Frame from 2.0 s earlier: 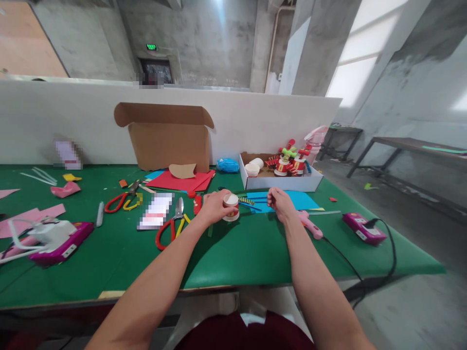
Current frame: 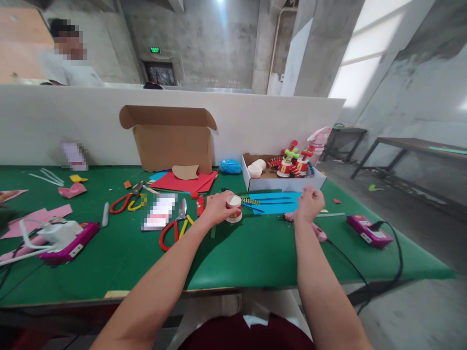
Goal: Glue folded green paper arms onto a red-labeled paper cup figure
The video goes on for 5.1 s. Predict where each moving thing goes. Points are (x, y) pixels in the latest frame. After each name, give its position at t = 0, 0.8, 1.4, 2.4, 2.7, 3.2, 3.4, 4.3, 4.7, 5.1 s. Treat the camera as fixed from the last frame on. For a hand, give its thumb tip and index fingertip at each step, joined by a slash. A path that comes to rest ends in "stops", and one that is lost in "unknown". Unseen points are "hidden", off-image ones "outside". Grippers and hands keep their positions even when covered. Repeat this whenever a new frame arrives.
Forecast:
right hand: (313, 181)/(301, 189) (263, 189)/(263, 201) (259, 195)/(268, 203) (261, 190)/(263, 200) (260, 194)/(256, 198) (259, 193)/(254, 196) (258, 194)/(253, 195) (252, 208)/(253, 205) (254, 204)/(255, 200) (253, 204)/(256, 201)

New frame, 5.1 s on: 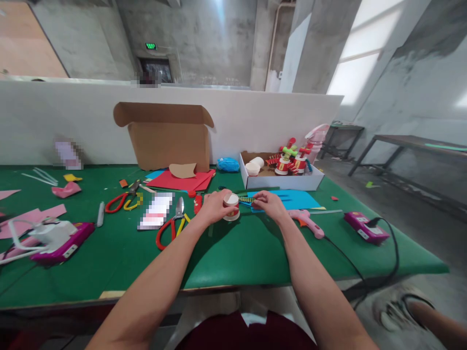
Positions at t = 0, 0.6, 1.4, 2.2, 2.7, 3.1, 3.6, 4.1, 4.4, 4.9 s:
right hand: (251, 202)/(254, 199) (248, 202)/(250, 198) (241, 205)/(247, 201) (241, 199)/(248, 199) (239, 198)/(244, 200) (239, 199)/(242, 200) stops

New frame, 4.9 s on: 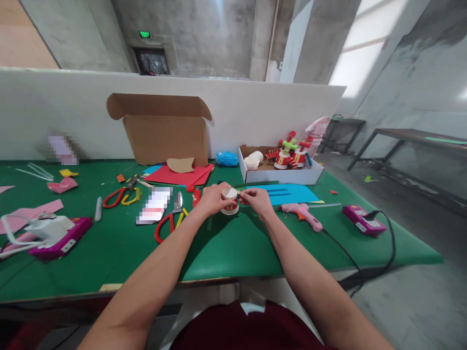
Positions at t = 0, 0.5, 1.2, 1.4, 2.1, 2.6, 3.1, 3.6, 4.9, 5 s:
left hand: (235, 202)/(231, 192) (235, 202)/(231, 192) (235, 202)/(231, 192) (234, 201)/(230, 192) (233, 194)/(228, 180) (206, 177)/(210, 180) (205, 184)/(210, 183) unknown
right hand: (236, 193)/(239, 195) (237, 192)/(239, 195) (237, 193)/(240, 195) (237, 193)/(240, 194) (242, 189)/(244, 194) (215, 201)/(227, 185) (228, 201)/(228, 189) stops

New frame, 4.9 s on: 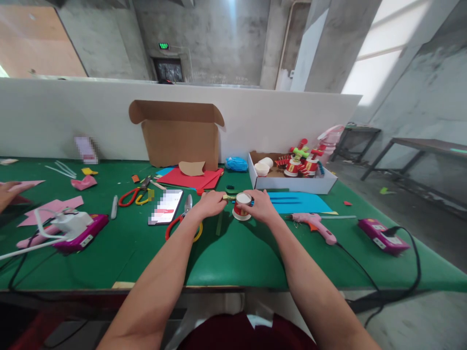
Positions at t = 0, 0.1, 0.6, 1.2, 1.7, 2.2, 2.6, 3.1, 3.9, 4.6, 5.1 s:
left hand: (224, 200)/(225, 205) (219, 200)/(222, 203) (214, 198)/(213, 202) (224, 199)/(219, 205) (227, 199)/(225, 203) (229, 197)/(230, 198) (230, 199)/(229, 199) (231, 197)/(230, 200) (231, 199)/(232, 202) stops

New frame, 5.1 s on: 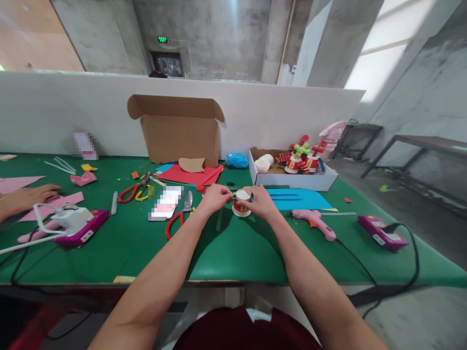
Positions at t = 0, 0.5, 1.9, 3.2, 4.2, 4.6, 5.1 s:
red-labeled paper cup figure with folded green arms: (242, 203) (242, 202) (240, 202) (230, 187) (242, 195) stops
left hand: (231, 196)/(233, 200) (229, 195)/(229, 199) (230, 186)/(231, 183) (233, 185)/(225, 166) (248, 195)/(237, 167) (209, 168)/(213, 165) (215, 171)/(219, 172)
right hand: (235, 202)/(239, 197) (236, 204)/(237, 191) (267, 181)/(264, 184) (249, 192)/(247, 188) (246, 195)/(233, 195) stops

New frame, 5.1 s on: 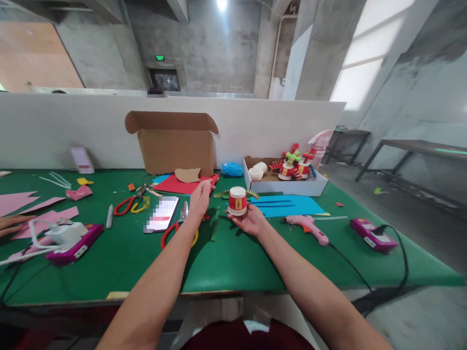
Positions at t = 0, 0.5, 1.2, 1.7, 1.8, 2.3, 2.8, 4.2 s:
red-labeled paper cup figure with folded green arms: (237, 201) (234, 203) (227, 200) (233, 210) stops
left hand: (209, 180)/(213, 181) (230, 195)/(226, 181) (231, 203)/(226, 189) (234, 204)/(230, 187) (222, 190)/(220, 186) (212, 187)/(214, 195) (209, 191)/(215, 183) (212, 193)/(218, 185)
right hand: (242, 204)/(228, 204) (239, 205)/(225, 206) (252, 200)/(251, 209) (261, 185)/(257, 192) (260, 187)/(257, 191) (255, 191)/(254, 187) (234, 201)/(242, 184) (261, 188)/(253, 186)

